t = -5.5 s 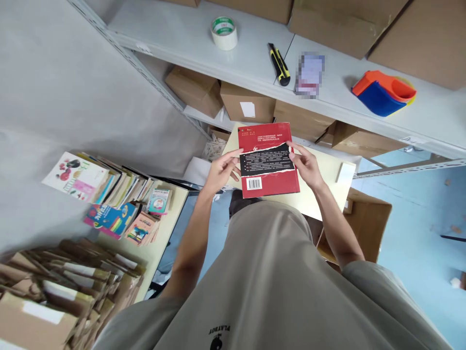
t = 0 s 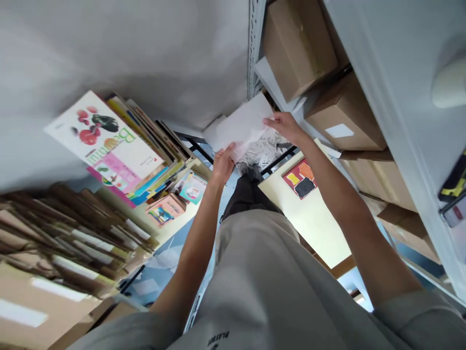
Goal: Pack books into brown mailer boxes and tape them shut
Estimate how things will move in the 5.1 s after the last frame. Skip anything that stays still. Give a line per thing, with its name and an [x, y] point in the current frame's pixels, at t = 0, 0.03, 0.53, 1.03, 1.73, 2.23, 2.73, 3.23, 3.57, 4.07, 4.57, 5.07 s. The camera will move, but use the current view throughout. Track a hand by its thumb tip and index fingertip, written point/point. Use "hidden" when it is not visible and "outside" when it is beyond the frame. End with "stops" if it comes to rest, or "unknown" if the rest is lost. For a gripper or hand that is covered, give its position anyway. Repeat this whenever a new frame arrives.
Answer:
red book: [301, 179] [301, 179] [301, 179] [301, 179] [301, 179] [301, 179] [301, 179] [301, 179] [301, 179] [302, 171] [332, 181] [331, 220]
translucent white wrapping sheet: [244, 126] [243, 128] [220, 109] [429, 284] [329, 218] [320, 211] [318, 211] [314, 207] [316, 209] [312, 205] [310, 207] [326, 221]
left hand: [234, 142]/[235, 144] [233, 141]/[234, 144] [185, 181]/[192, 146] [360, 263]/[351, 259] [321, 232]/[327, 234] [306, 211]/[312, 198] [306, 213]/[311, 203] [301, 208]/[304, 201] [298, 189]/[299, 188] [303, 166]/[299, 162] [331, 176]/[332, 171] [342, 212]/[330, 209]
right hand: [256, 118]/[267, 122] [256, 118]/[267, 122] [348, 10]/[326, 58] outside/[456, 214] [352, 233]/[346, 234] [338, 232]/[334, 231] [325, 230]/[325, 223] [319, 216]/[315, 210] [303, 191]/[301, 189] [298, 189]/[299, 188] [300, 189]/[297, 188] [349, 228]/[330, 220]

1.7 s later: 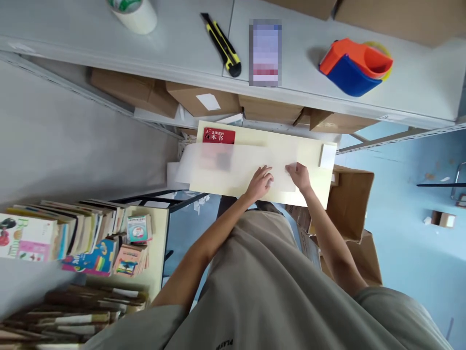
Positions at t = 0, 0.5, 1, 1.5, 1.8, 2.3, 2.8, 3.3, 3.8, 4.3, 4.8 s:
red book: [218, 149] [218, 149] [218, 149] [218, 149] [218, 149] [219, 150] [229, 138] [265, 168] stops
translucent white wrapping sheet: [240, 168] [254, 169] [255, 170] [248, 170] [249, 169] [246, 170] [248, 172] [254, 172] [248, 173] [248, 170] [261, 169]
left hand: [266, 185]/[274, 182] [249, 179]/[248, 164] [251, 179]/[253, 168] [244, 180]/[246, 171] [221, 167]/[224, 165] [214, 147]/[209, 147] [219, 136]/[218, 132] [255, 154]/[252, 160] [266, 160]/[262, 165] [261, 161]/[259, 165] [259, 167]/[258, 168]
right hand: [282, 163]/[287, 168] [299, 172]/[298, 173] [285, 180]/[284, 174] [261, 173]/[258, 171] [229, 164]/[229, 165] [229, 167]/[230, 165] [230, 165]/[229, 167] [285, 161]/[273, 168] [291, 172]/[289, 172] [299, 173]/[299, 177] [276, 173]/[274, 173]

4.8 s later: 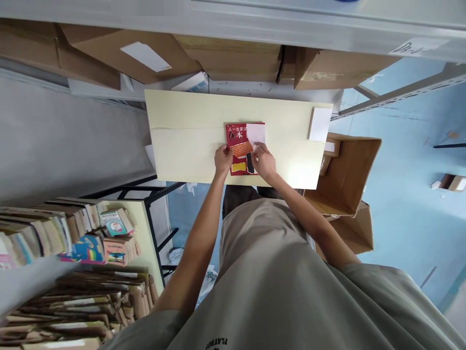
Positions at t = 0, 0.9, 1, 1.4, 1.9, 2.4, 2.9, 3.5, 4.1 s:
red book: [245, 148] [242, 145] [242, 146] [244, 147] [239, 149] [225, 150] [200, 148] [203, 149] [204, 145]
translucent white wrapping sheet: [233, 151] [242, 150] [243, 149] [245, 150] [241, 149] [224, 150] [199, 148] [202, 149] [205, 145]
left hand: [233, 147]/[233, 149] [240, 155]/[228, 145] [243, 156]/[224, 144] [241, 155]/[226, 144] [247, 182]/[236, 157] [227, 173]/[227, 165] [206, 164]/[214, 168] [186, 153]/[189, 149] [192, 145]/[193, 143]
right hand: [254, 153]/[251, 154] [244, 155]/[241, 149] [251, 153]/[247, 144] [255, 138]/[259, 142] [240, 135]/[247, 128] [218, 128]/[222, 119] [185, 132]/[191, 123] [215, 139]/[222, 132] [212, 145]/[220, 138]

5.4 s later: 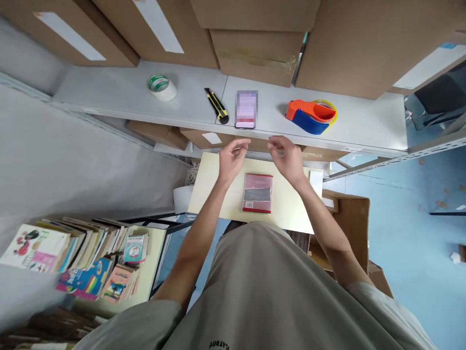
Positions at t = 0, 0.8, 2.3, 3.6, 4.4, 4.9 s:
yellow and black utility knife: [217, 106] [211, 119] [244, 189] [247, 193] [207, 99] [212, 103]
left hand: [247, 144]/[250, 142] [232, 186]/[235, 180] [237, 190]/[244, 183] [236, 192]/[241, 180] [220, 154]/[223, 143] [249, 199]/[250, 195]
right hand: [268, 143]/[266, 142] [210, 128]/[218, 117] [244, 197]/[247, 185] [243, 203]/[250, 190] [205, 108]/[210, 101] [269, 196]/[273, 193]

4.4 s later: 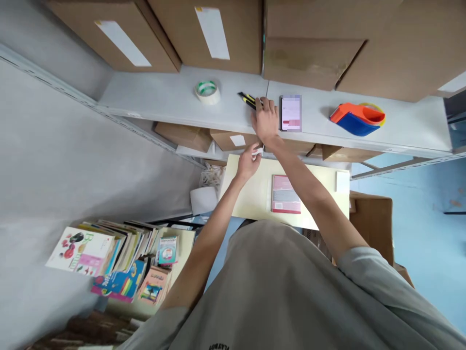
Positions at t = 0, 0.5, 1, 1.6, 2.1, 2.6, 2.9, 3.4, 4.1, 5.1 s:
red book: [285, 194] [286, 192] [288, 193] [326, 188] [320, 188] [309, 182] [307, 186] [298, 186] [273, 186] [242, 171]
translucent white wrapping sheet: [285, 194] [286, 192] [288, 193] [324, 188] [318, 187] [310, 182] [309, 186] [299, 186] [272, 187] [243, 171]
left hand: [258, 154]/[259, 143] [276, 199]/[277, 195] [277, 194]/[276, 191] [313, 186]/[304, 187] [313, 186]/[304, 184] [318, 203]/[316, 186] [297, 181]/[287, 175] [290, 187]/[281, 178] [266, 193]/[263, 187] [233, 177]/[233, 173]
right hand: [251, 109]/[252, 103] [296, 195]/[299, 193] [289, 187]/[293, 191] [337, 188]/[329, 187] [331, 186]/[326, 184] [319, 182]/[313, 187] [329, 184]/[319, 185] [314, 184]/[304, 185] [288, 188]/[285, 183] unknown

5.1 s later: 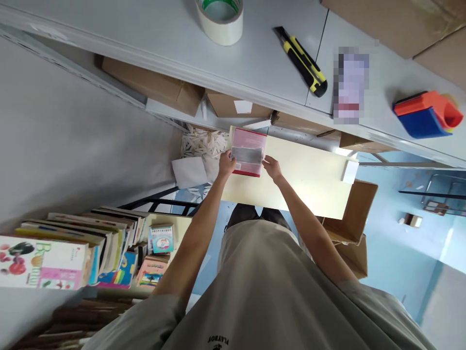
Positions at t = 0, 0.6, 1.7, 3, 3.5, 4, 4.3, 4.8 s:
brown mailer box: hidden outside outside outside [305, 258] [329, 225] [341, 207] [353, 211]
left hand: [237, 159]/[236, 152] [228, 217]/[229, 215] outside outside [233, 233]/[228, 232] unknown

